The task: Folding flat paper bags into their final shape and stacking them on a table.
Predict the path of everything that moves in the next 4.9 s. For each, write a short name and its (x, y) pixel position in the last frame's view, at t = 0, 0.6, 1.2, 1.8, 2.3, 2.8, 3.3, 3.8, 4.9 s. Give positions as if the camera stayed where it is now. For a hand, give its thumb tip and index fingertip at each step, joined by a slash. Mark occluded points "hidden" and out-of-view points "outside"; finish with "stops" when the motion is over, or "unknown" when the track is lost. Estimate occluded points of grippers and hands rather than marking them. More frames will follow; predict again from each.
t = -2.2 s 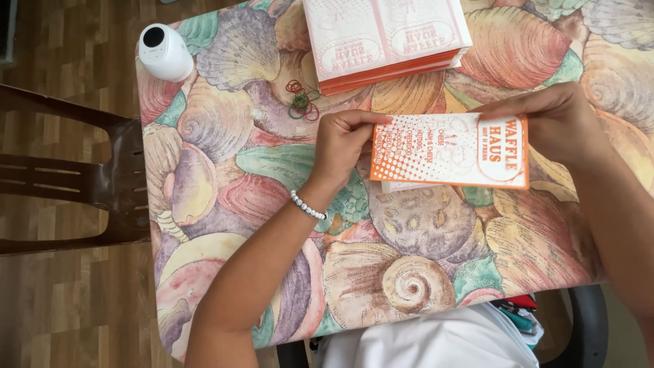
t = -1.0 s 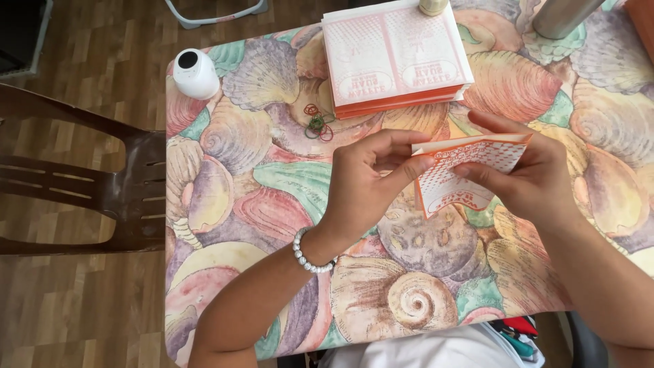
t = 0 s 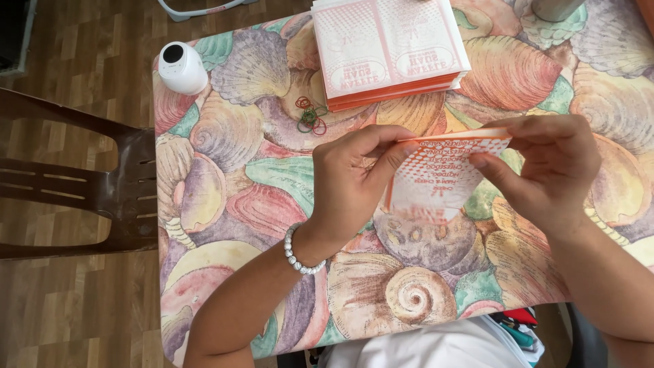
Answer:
folded orange and white paper bag: (441, 174) (417, 193) (429, 180) (432, 174) (430, 178) (414, 191) (435, 180) (440, 184) (454, 197)
left hand: (414, 146)/(413, 140) (418, 158)/(409, 157) (412, 160)/(408, 155) (412, 163)/(409, 151) (410, 157)/(407, 150) (411, 160)/(406, 153) (402, 164)/(396, 157) (406, 172)/(403, 168) (409, 165)/(406, 160)
right hand: (476, 166)/(514, 135) (451, 223)/(451, 195) (467, 174)/(475, 163) (477, 166)/(486, 156) (477, 175)/(489, 153) (448, 218)/(447, 185) (490, 190)/(498, 133) (491, 173)/(496, 165) (471, 133)/(478, 114)

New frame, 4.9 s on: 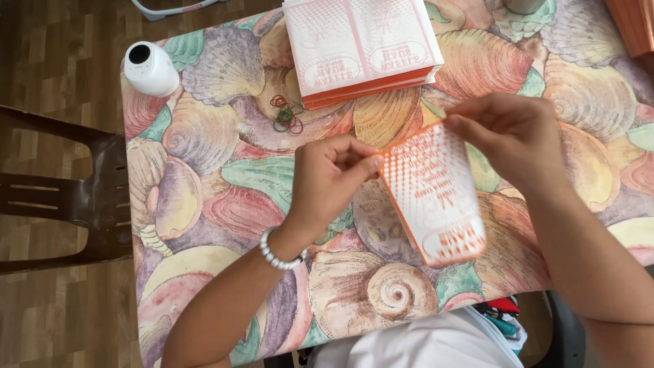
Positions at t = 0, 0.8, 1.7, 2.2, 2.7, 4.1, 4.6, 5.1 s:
folded orange and white paper bag: (431, 192) (425, 150) (419, 154) (426, 152) (428, 152) (429, 155) stops
left hand: (384, 161)/(382, 157) (374, 157)/(369, 158) (387, 178)/(396, 147) (387, 178)/(393, 139) (389, 180)/(395, 138) (384, 185)/(386, 140) stops
right hand: (446, 127)/(452, 107) (387, 171)/(398, 173) (424, 190)/(421, 186) (456, 186)/(448, 182) (444, 175)/(436, 160) (452, 197)/(448, 190) (453, 195)/(446, 189) (475, 188)/(468, 190)

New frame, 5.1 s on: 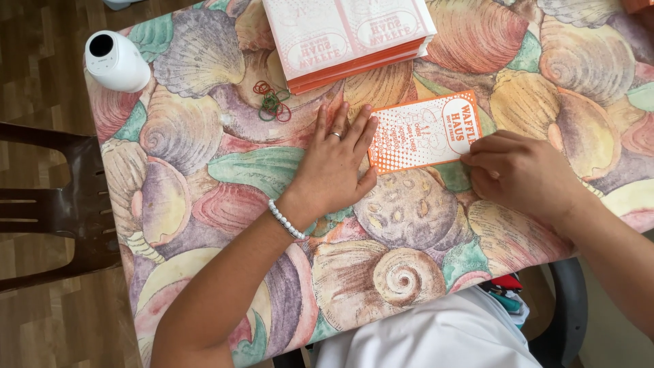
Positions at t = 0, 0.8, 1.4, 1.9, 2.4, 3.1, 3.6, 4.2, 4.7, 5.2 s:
folded orange and white paper bag: (423, 133) (443, 121) (470, 145) (494, 97) outside outside stops
thin bunch of unfolded printed paper bag sheets: (347, 24) (347, 24) (347, 24) (347, 24) (347, 24) (347, 24) outside stops
left hand: (380, 169)/(377, 119) (370, 122)/(371, 101) (392, 115)/(399, 114) (370, 87)/(382, 79) (320, 35)/(306, 11) (299, 60)/(307, 56) (302, 57)/(264, 47) (302, 59)/(302, 54) (303, 57)/(283, 43) (307, 55)/(304, 47)
right hand: (473, 162)/(466, 166) (468, 111)/(461, 107) (424, 115)/(422, 101) (497, 116)/(494, 99) outside (380, 56)/(384, 16) (323, 34)/(324, 33) (310, 60)/(304, 50) (320, 21)/(318, 15) (313, 48)/(318, 35)

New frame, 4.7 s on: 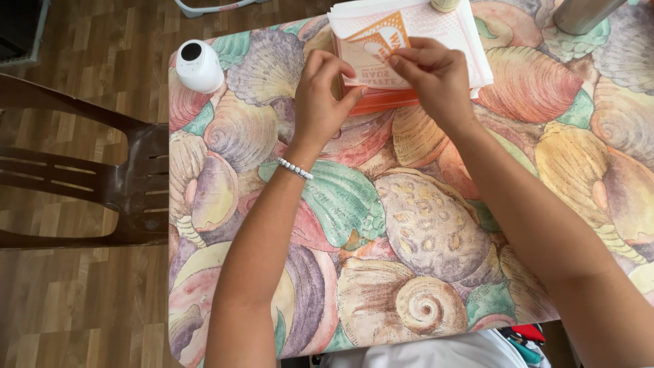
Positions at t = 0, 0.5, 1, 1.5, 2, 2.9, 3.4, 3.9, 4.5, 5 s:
thin bunch of unfolded printed paper bag sheets: (409, 43) (406, 42) (401, 41) (363, 79) (370, 73) (436, 105) (446, 101) (447, 108) (445, 105) (452, 103)
small cream-colored bottle: (445, 4) hidden hidden hidden outside outside stops
left hand: (367, 88)/(351, 75) (370, 87)/(369, 80) (362, 80)/(330, 43) (331, 67)/(328, 60) (325, 67)/(324, 51) (374, 101)/(369, 82) (366, 99)/(366, 85) (367, 107)/(365, 122) (362, 116)/(367, 120) (366, 115)/(371, 128)
right hand: (390, 61)/(388, 55) (377, 82)/(383, 71) (392, 63)/(406, 19) (367, 65)/(375, 33) outside (504, 114)/(510, 72) (500, 115)/(502, 88) (497, 114)/(499, 97) (494, 112)/(504, 97) (499, 110)/(501, 97)

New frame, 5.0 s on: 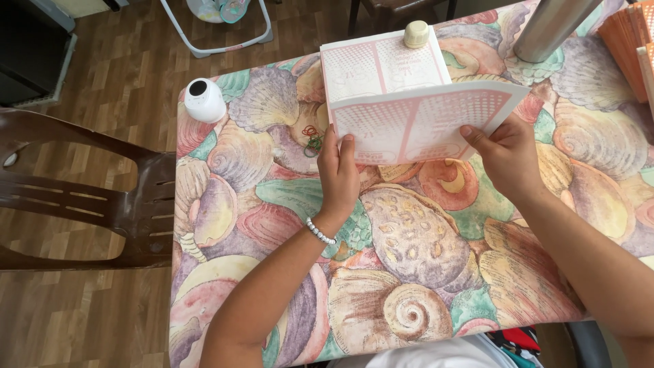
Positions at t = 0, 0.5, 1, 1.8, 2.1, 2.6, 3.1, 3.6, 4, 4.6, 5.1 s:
thin bunch of unfolded printed paper bag sheets: (417, 123) (418, 120) (419, 121) (415, 121) (410, 122) (442, 220) (428, 218) (427, 217) stops
left hand: (347, 136)/(352, 147) (348, 138)/(348, 119) (351, 141)/(351, 126) (353, 140)/(343, 118) (351, 141)/(349, 124) (345, 184)/(347, 174) (365, 179)/(369, 171) (359, 177)/(364, 173) (357, 177)/(361, 173) (355, 176)/(361, 174) (352, 177)/(357, 177)
right hand: (464, 128)/(465, 117) (460, 130)/(459, 123) (463, 130)/(459, 124) (445, 115)/(490, 60) (396, 88)/(406, 83) (409, 155)/(410, 157) (401, 170)/(401, 171) (400, 170)/(401, 172) (399, 169)/(400, 170) (397, 168)/(397, 163) (408, 171)/(407, 163)

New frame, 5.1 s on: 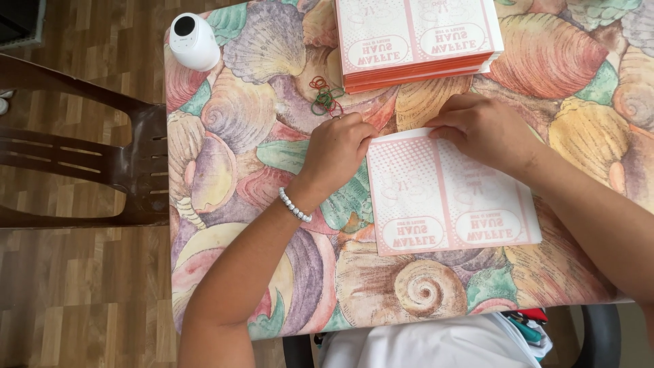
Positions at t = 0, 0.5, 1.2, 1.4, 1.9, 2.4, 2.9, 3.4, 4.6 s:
thin bunch of unfolded printed paper bag sheets: (446, 185) (446, 186) (445, 188) (439, 160) (437, 99) (438, 96) (441, 95) (434, 110) (447, 193)
left hand: (367, 139)/(373, 139) (370, 138)/(376, 139) (374, 136)/(376, 138) (389, 128)/(379, 125) (367, 106)/(367, 85) (353, 104)/(358, 99) (352, 109)/(361, 108) (355, 111)/(362, 121) (379, 144)/(384, 137)
right hand: (432, 134)/(432, 124) (447, 127)/(436, 124) (448, 125)/(440, 125) (461, 103)/(459, 104) (495, 103)/(516, 58) (491, 100)/(500, 77) (489, 97)/(496, 79) (442, 107)/(477, 59) (424, 139)/(423, 137)

